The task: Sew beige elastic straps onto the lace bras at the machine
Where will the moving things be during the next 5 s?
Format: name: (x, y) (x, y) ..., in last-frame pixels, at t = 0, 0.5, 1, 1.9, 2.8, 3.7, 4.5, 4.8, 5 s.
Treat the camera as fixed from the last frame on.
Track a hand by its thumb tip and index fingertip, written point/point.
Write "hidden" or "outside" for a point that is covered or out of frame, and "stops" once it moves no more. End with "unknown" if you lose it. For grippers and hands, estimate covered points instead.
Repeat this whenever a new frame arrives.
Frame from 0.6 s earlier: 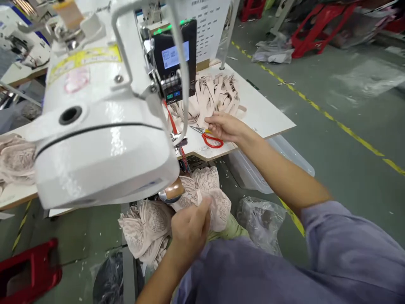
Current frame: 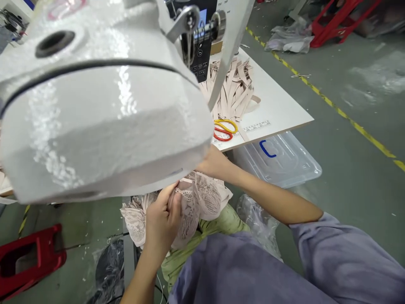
left hand: (177, 195)/(175, 179) (184, 196)/(189, 187) (179, 188)/(181, 180) (176, 190)/(179, 182) (177, 193)/(180, 184) (170, 190)/(172, 179) (167, 189)/(167, 181) (162, 190)/(159, 183) (162, 190)/(160, 182)
right hand: (182, 161)/(187, 163) (176, 160)/(177, 159) unknown

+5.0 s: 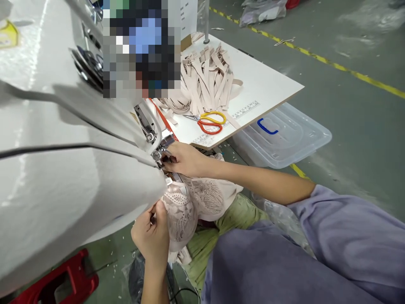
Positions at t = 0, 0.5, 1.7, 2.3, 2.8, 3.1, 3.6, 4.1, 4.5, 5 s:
beige lace bra: (193, 205) (194, 203) (214, 212) (210, 210) (210, 241) (206, 238) (214, 261) (215, 251) (207, 255) (206, 237)
beige elastic strap: (168, 180) (170, 179) (251, 166) (216, 190) (203, 223) (198, 220) (199, 263) (191, 234) (189, 238) (190, 223)
left hand: (159, 205)/(156, 197) (164, 200)/(161, 193) (185, 231)/(183, 238) (170, 215)/(168, 209) (198, 231)/(202, 232) (190, 233)/(196, 228) (189, 250)/(195, 251) (189, 231)/(191, 235) (183, 230)/(187, 233) (185, 233)/(187, 230)
right hand: (163, 165)/(162, 164) (167, 165)/(168, 162) (262, 132)/(272, 138) (220, 183)/(224, 179) (204, 229)/(201, 224) (199, 219)/(199, 219) (204, 260)/(203, 263) (194, 240)/(192, 242) (192, 244)/(189, 247) (191, 216)/(191, 220)

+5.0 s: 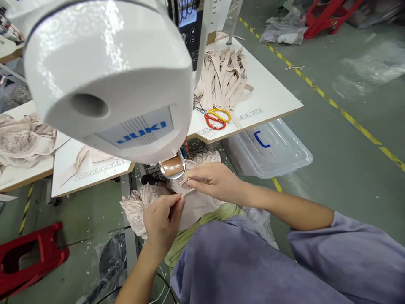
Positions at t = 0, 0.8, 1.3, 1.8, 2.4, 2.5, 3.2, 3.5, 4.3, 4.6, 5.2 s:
beige lace bra: (197, 203) (197, 204) (197, 187) (191, 185) (195, 182) (197, 181) (203, 176) (201, 177) (197, 183) (182, 234) (185, 208)
beige elastic strap: (185, 190) (190, 188) (179, 165) (174, 169) hidden hidden hidden hidden (166, 175) (161, 193) (165, 187)
left hand: (179, 198)/(181, 197) (184, 192)/(184, 194) (170, 180)/(173, 174) (163, 181)/(170, 168) (168, 179)/(173, 166) (169, 178)/(173, 166) (170, 174)/(172, 163) (165, 178)/(167, 165) (176, 184)/(175, 184) (157, 208)/(164, 212) (160, 197)/(163, 198)
right hand: (188, 183)/(186, 188) (193, 195)/(189, 197) (181, 168)/(184, 174) (178, 166)/(173, 163) (186, 162)/(176, 154) (184, 159)/(173, 152) (179, 153)/(163, 146) (180, 155)/(165, 147) (190, 173)/(194, 176) (177, 222)/(180, 220) (167, 196)/(167, 195)

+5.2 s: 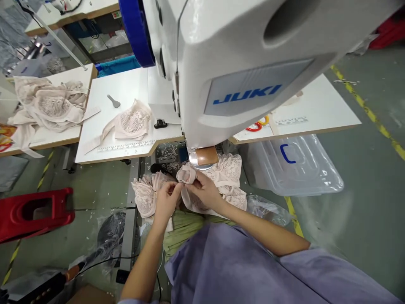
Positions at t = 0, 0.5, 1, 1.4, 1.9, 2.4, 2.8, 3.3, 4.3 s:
beige lace bra: (202, 199) (215, 203) (225, 193) (224, 195) (216, 195) (215, 196) (211, 194) (224, 194) (232, 174)
beige elastic strap: (185, 175) (193, 179) (194, 191) (195, 193) (195, 198) (194, 196) (191, 196) (195, 194) (212, 154)
red and yellow scissors: (257, 124) (257, 124) (257, 124) (252, 122) (216, 190) (221, 196) (214, 192) (253, 136) (254, 108)
left hand: (179, 183)/(180, 185) (190, 180)/(192, 184) (189, 178)/(186, 191) (190, 178)/(193, 185) (193, 181)/(198, 185) (192, 178)/(193, 188) (189, 179)/(192, 187) (190, 181)/(191, 178) (208, 167)/(205, 160)
right hand: (186, 184)/(186, 183) (196, 183)/(191, 175) (226, 149)/(218, 147) (253, 125)/(256, 120) (220, 201)/(212, 185) (224, 208)/(219, 190) (216, 199)/(209, 186) (250, 140)/(249, 132) (219, 139)/(221, 140)

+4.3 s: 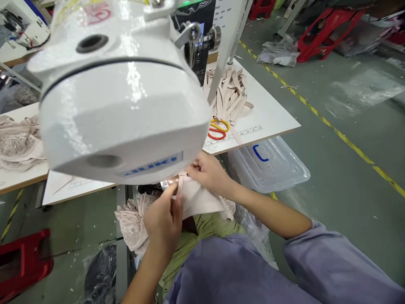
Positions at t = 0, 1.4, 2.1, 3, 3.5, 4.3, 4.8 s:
beige lace bra: (201, 199) (191, 193) (200, 188) (206, 231) (205, 231) (230, 221) (216, 230)
beige elastic strap: (181, 182) hidden hidden (217, 218) (217, 223) hidden hidden
left hand: (179, 195)/(177, 187) (164, 190)/(164, 186) (176, 185)/(175, 180) (189, 221)/(190, 213) (190, 229)/(195, 231) (219, 216)/(212, 207) (203, 205)/(199, 219)

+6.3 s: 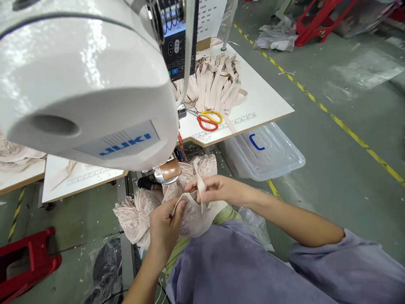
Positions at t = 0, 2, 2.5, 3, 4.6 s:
beige lace bra: (196, 216) (187, 208) (186, 203) (188, 190) (194, 178)
left hand: (183, 202)/(187, 209) (166, 173)/(170, 167) (166, 172)/(170, 166) (163, 176)/(167, 171) (186, 184)/(175, 166)

